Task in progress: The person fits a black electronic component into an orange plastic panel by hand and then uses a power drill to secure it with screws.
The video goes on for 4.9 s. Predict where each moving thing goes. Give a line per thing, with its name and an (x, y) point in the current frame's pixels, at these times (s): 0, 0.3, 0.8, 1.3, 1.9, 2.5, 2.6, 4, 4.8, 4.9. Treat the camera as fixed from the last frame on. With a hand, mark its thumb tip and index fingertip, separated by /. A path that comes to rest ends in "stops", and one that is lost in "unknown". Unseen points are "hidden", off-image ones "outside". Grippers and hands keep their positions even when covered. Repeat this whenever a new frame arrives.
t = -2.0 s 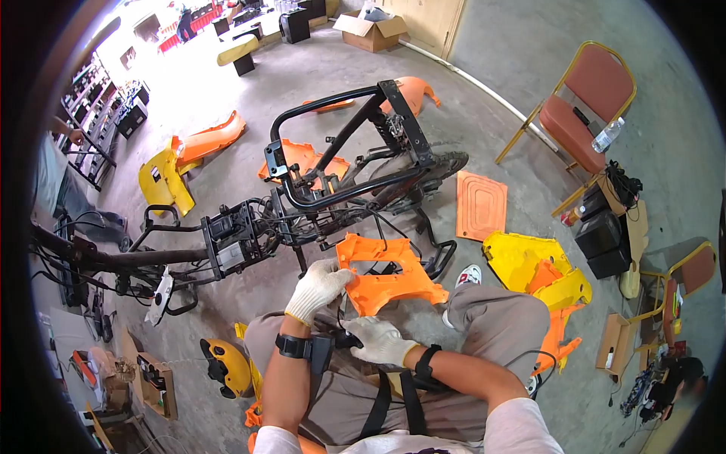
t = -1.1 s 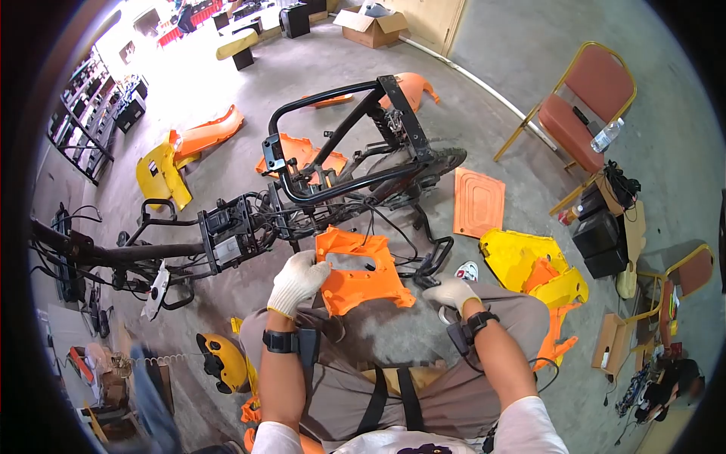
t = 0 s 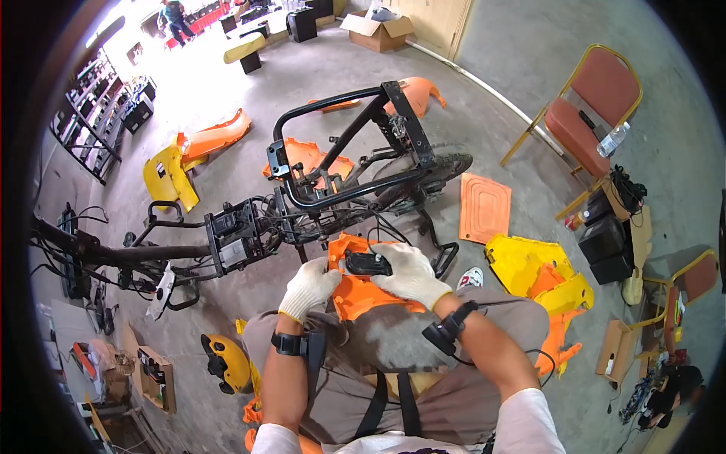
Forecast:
orange plastic panel with cutout: (365, 280) (367, 280) (365, 278) (374, 279) (373, 279) (374, 278) (374, 279) (381, 277) (372, 280) (370, 280)
left hand: (338, 272)/(332, 276) (340, 275)/(337, 275) (334, 273)/(331, 273) (341, 274)/(338, 274) (342, 276)/(338, 276) (338, 279)/(335, 274) (337, 276)/(334, 269) (356, 280)/(346, 260) (346, 278)/(337, 253) (343, 279)/(334, 254)
right hand: (378, 278)/(379, 248) (373, 278)/(374, 254) (369, 277)/(372, 252) (394, 278)/(395, 263) (380, 281)/(384, 270) (409, 273)/(411, 262) (426, 270)/(430, 260) (422, 298)/(421, 287) (374, 275)/(382, 268) (372, 275)/(380, 269)

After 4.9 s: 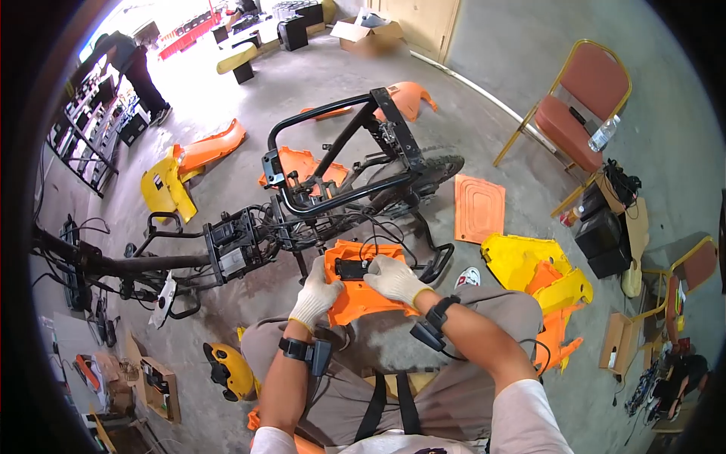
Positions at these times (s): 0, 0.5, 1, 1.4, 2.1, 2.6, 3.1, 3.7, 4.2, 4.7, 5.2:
black electronic component with wire: (358, 269) (397, 297) (368, 284) (364, 279) (375, 280) (390, 285) (411, 291) (450, 226) (371, 271) stops
right hand: (368, 277)/(376, 272) (409, 292)/(411, 295) (381, 285)/(382, 293) (378, 286)/(377, 271) (366, 285)/(367, 259) (379, 276)/(385, 269) (431, 264)/(421, 267) (476, 226)/(449, 226) (401, 263)/(394, 279) (391, 260)/(392, 279) (389, 260)/(401, 262)

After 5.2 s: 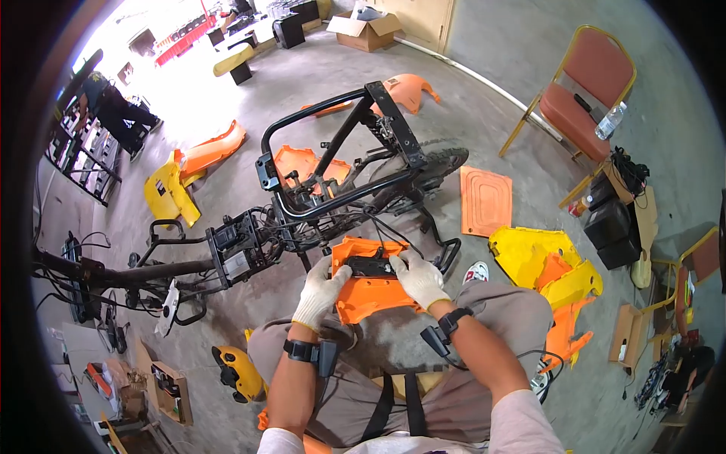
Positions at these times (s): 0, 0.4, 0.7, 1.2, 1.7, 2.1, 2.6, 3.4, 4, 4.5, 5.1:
orange plastic panel with cutout: (372, 279) (375, 280) (375, 280) (386, 279) stops
black electronic component with wire: (371, 267) (376, 269) (376, 269) (385, 267) (389, 266) (390, 265) (387, 267) stops
right hand: (393, 260)/(406, 261) (420, 263)/(430, 249) (419, 268)/(420, 266) (416, 269)/(414, 268) (421, 257)/(414, 263) (425, 252)/(418, 256) (420, 260)/(414, 258) (414, 270)/(412, 252) (415, 279)/(409, 265) (414, 269)/(412, 258) (411, 262)/(411, 250)

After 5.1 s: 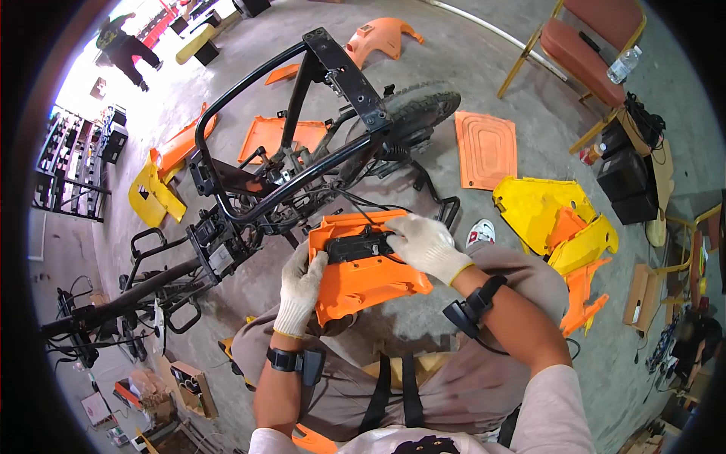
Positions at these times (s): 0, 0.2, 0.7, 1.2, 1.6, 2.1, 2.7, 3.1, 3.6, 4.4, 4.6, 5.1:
left hand: (322, 255)/(323, 242) (320, 255)/(322, 243) (330, 256)/(325, 251) (337, 256)/(321, 252) (336, 253)/(319, 250) (332, 249)/(321, 248) (338, 250)/(321, 247) (336, 248)/(321, 246) (334, 248)/(319, 249) (327, 249)/(322, 250) (332, 252)/(322, 250) (335, 252)/(318, 246)
right hand: (394, 241)/(395, 224) (409, 211)/(419, 195) (407, 237)/(411, 230) (395, 244)/(413, 228) (398, 238)/(406, 228) (396, 238)/(404, 230) (394, 241)/(411, 229) (394, 241)/(414, 228) (400, 230)/(411, 229) (400, 240)/(414, 230) stops

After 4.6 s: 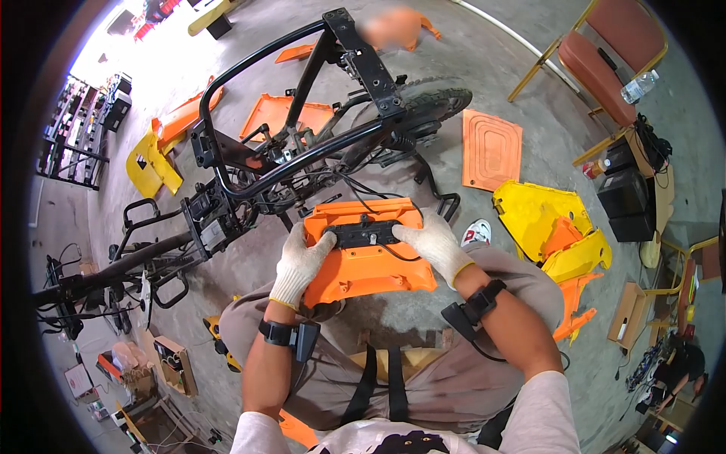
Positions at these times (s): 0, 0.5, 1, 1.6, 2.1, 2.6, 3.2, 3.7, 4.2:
orange plastic panel with cutout: (366, 249) (365, 249) (366, 247) (366, 246) (366, 248) (370, 246) (359, 239) (370, 241) (357, 231)
black electronic component with wire: (364, 235) (363, 235) (363, 235) (365, 233) (364, 235) (368, 234) (355, 230) (367, 232) (356, 222)
left hand: (329, 237)/(317, 234) (331, 237)/(314, 229) (320, 225)/(320, 231) (323, 273)/(319, 236) (330, 283)/(327, 254) (328, 287)/(327, 255) (311, 271)/(314, 267) (327, 274)/(328, 274) (314, 271)/(316, 262)
right hand: (397, 231)/(412, 222) (398, 231)/(408, 226) (403, 226)/(410, 224) (415, 215)/(410, 219) (414, 211)/(406, 218) (521, 210)/(512, 199) (550, 380)/(547, 377) (496, 384)/(492, 385) (490, 382)/(487, 384)

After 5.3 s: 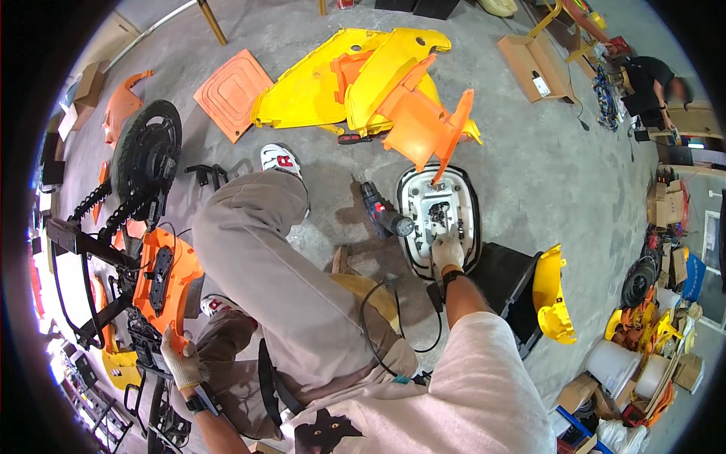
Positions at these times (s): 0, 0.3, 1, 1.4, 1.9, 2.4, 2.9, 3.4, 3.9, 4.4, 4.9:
small screw: hidden hidden hidden hidden hidden (144, 252) (170, 250) (168, 252) (167, 254) hidden hidden
right hand: (438, 239)/(439, 240) (434, 237)/(436, 237) (435, 203)/(430, 196) (351, 212)/(310, 213) (207, 287)/(191, 280) (140, 249)/(148, 246) (170, 249)/(175, 244) (170, 252)/(174, 246) (170, 255)/(178, 253) (132, 229)/(148, 225) (413, 183)/(413, 194)

